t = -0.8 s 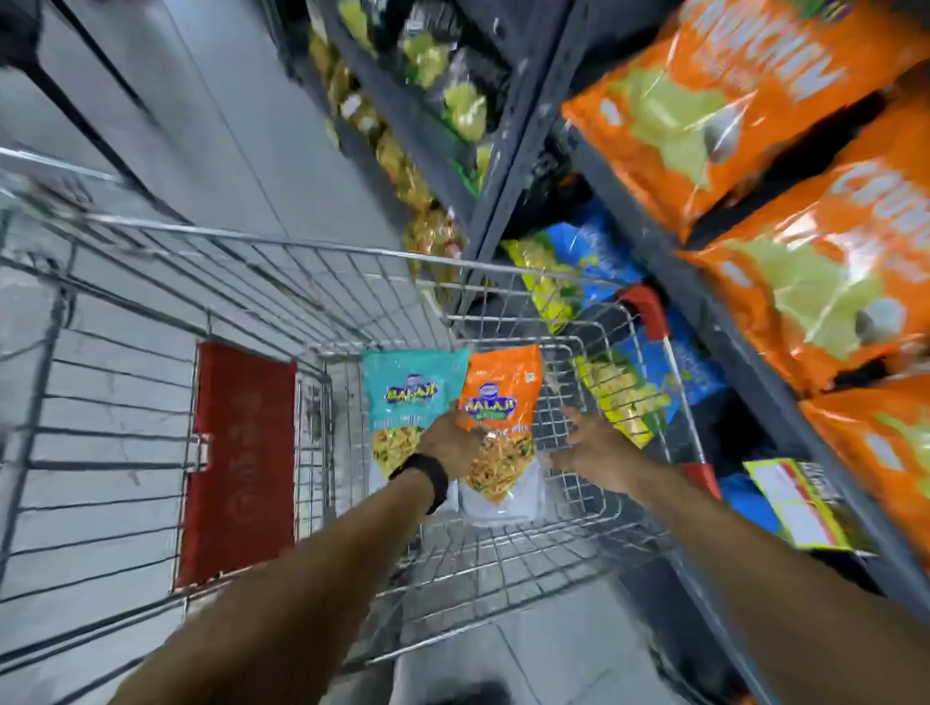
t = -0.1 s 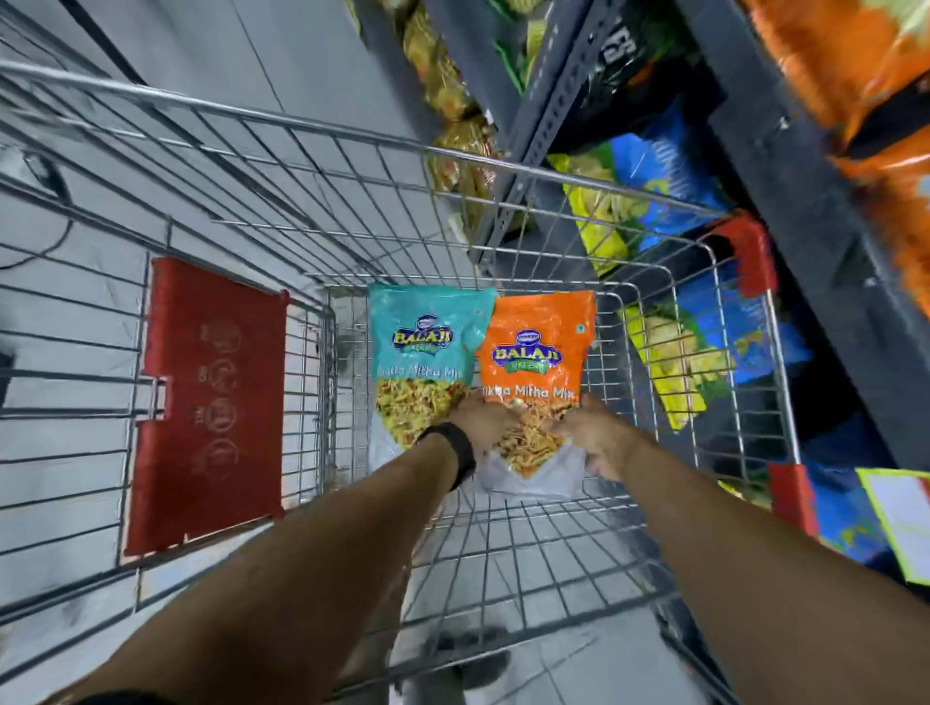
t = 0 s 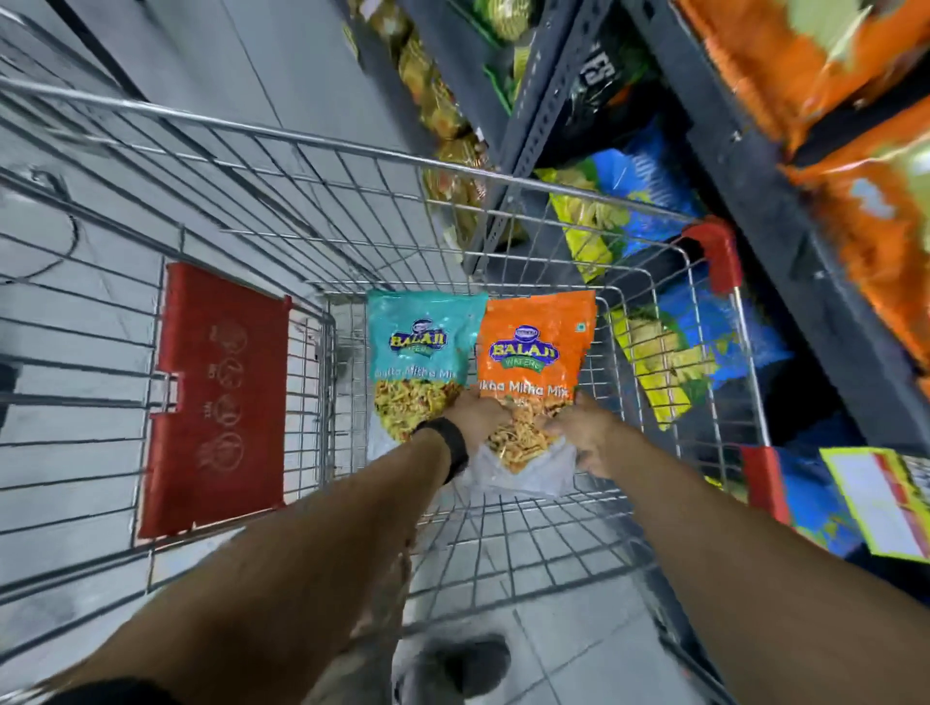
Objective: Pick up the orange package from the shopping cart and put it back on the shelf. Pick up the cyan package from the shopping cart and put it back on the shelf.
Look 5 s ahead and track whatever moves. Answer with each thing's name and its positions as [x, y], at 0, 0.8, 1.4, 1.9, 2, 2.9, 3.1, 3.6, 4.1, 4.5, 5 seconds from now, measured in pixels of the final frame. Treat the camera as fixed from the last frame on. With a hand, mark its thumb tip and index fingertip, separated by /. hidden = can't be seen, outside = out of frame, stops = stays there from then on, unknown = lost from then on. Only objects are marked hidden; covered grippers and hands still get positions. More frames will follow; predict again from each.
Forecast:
cyan Balaji Khatta Mitha Mix pouch: [417, 371] [417, 371] [417, 371] [417, 371] [417, 371] [417, 371] [417, 376] [415, 389] [719, 403] hidden hidden

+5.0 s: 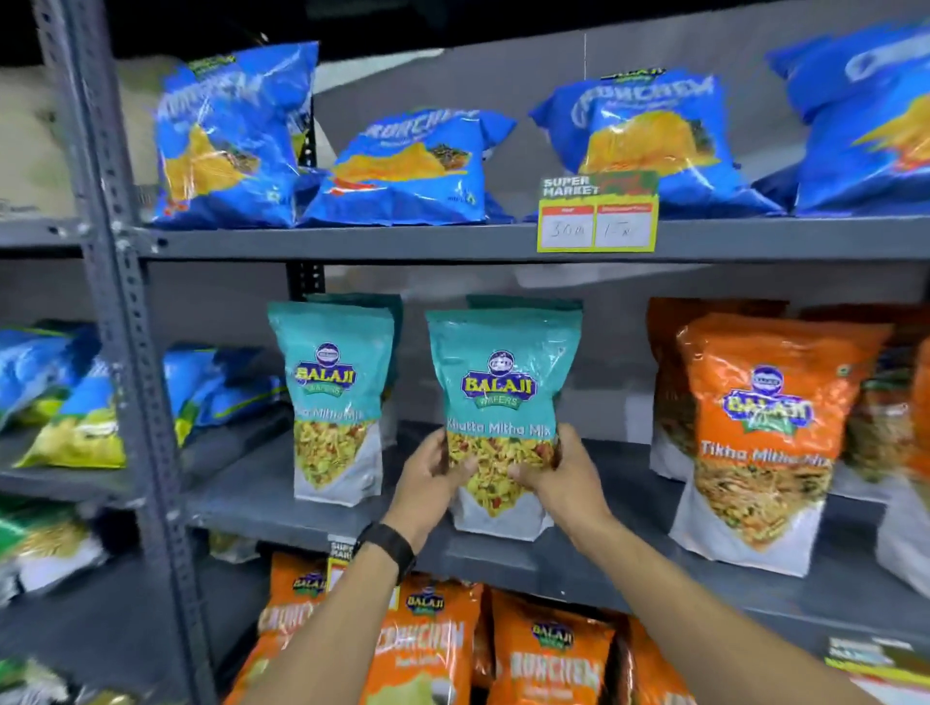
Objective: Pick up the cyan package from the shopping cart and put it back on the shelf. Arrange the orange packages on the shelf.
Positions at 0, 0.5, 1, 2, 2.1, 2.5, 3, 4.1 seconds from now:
orange Balaji Tikha Mitha Mix pouch: [763, 442] [763, 442] [763, 442] [763, 442] [763, 442] [763, 442] [756, 439] [784, 445]
cyan Balaji Khatta Mitha Mix pouch: [501, 422] [500, 413] [484, 412] [488, 415] [486, 415] stops
cyan Balaji Khatta Mitha Mix pouch: [334, 401] [335, 403] [338, 407] [317, 405] [315, 404] stops
orange Balaji Tikha Mitha Mix pouch: [913, 472] [913, 472] [913, 472] [913, 472] [913, 472] [913, 472] outside [920, 455]
left hand: [475, 463]/[468, 432] [365, 479]/[268, 416] [357, 483]/[289, 417] [335, 477]/[264, 417] [337, 477]/[260, 419] [406, 461]/[356, 415] [795, 536]/[695, 443] [862, 568]/[734, 448]
right hand: [506, 474]/[533, 430] [437, 493]/[540, 420] [420, 498]/[517, 419] [432, 501]/[510, 427] [431, 499]/[513, 424] [536, 489]/[583, 401] outside outside

